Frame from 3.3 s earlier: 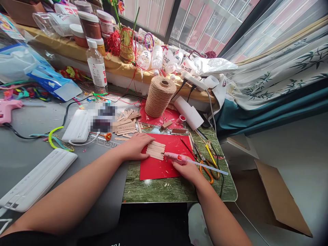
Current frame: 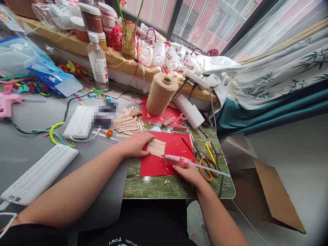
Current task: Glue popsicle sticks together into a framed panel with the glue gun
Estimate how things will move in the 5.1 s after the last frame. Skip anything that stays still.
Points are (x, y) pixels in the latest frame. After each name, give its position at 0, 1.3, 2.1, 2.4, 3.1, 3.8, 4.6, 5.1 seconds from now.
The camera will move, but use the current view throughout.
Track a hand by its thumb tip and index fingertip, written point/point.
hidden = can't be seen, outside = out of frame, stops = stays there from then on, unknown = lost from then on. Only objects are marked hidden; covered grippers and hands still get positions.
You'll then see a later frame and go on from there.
pink hot glue gun: (181, 161) (194, 149) stops
wooden popsicle stick: hidden hidden hidden (136, 139) (136, 140) (152, 144) (152, 146) (149, 145)
left hand: (150, 152)/(157, 139) (135, 119)/(134, 117) (131, 140)/(132, 138) (131, 140)/(130, 141) (134, 142)/(135, 138) (149, 151)/(148, 152) (146, 156)/(156, 134) (146, 153)/(154, 136)
right hand: (173, 166)/(169, 157) (191, 153)/(188, 145) (197, 159)/(196, 151) (205, 180)/(208, 173) (182, 179)/(181, 178) (182, 178)/(180, 178) (182, 177)/(180, 177) (179, 173)/(177, 169)

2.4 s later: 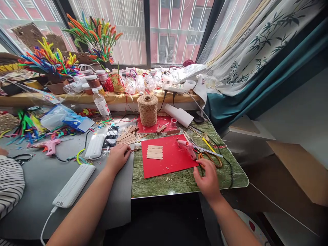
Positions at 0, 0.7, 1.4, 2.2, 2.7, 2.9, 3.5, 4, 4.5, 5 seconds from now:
wooden popsicle stick: (134, 148) (134, 149) (147, 149) stops
left hand: (130, 150)/(131, 151) (132, 150)/(133, 147) (146, 156)/(145, 157) (145, 160)/(149, 140) (144, 158)/(148, 142) (145, 157)/(148, 143) stops
right hand: (196, 168)/(196, 161) (177, 172)/(175, 171) (177, 172)/(175, 172) (177, 170)/(174, 171) (174, 168)/(171, 165) (169, 155)/(166, 147) (164, 157)/(161, 147) stops

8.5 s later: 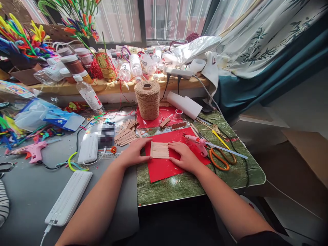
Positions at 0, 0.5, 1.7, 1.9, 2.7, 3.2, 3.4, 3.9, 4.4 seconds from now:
left hand: (152, 158)/(154, 140) (151, 156)/(154, 142) (151, 153)/(153, 147) (151, 153)/(153, 148) (152, 153)/(151, 152) (151, 151)/(153, 148) (148, 146)/(147, 146) (133, 150)/(133, 150) (134, 150)/(132, 151)

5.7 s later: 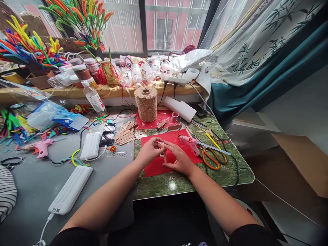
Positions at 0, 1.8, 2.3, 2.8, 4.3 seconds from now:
pink hot glue gun: (192, 142) (191, 141) (169, 139) (162, 141) hidden
left hand: (167, 148)/(163, 143) (147, 156)/(150, 141) (148, 156)/(149, 139) (145, 155)/(146, 137) (144, 156)/(146, 137)
right hand: (164, 164)/(163, 145) (183, 146)/(182, 143) (164, 145)/(162, 143) (158, 146)/(157, 145) unknown

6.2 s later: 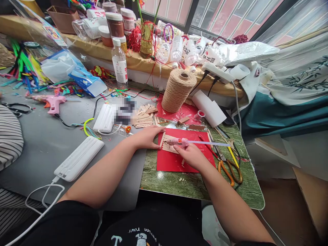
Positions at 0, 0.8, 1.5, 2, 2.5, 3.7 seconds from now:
pink hot glue gun: (180, 142) (181, 145) (180, 146) (181, 148) (181, 150) (210, 151)
right hand: (175, 145)/(175, 148) (175, 148)/(177, 154) (175, 149)/(175, 151) (175, 152)/(173, 152) (175, 154)/(172, 152) (205, 151)/(202, 152)

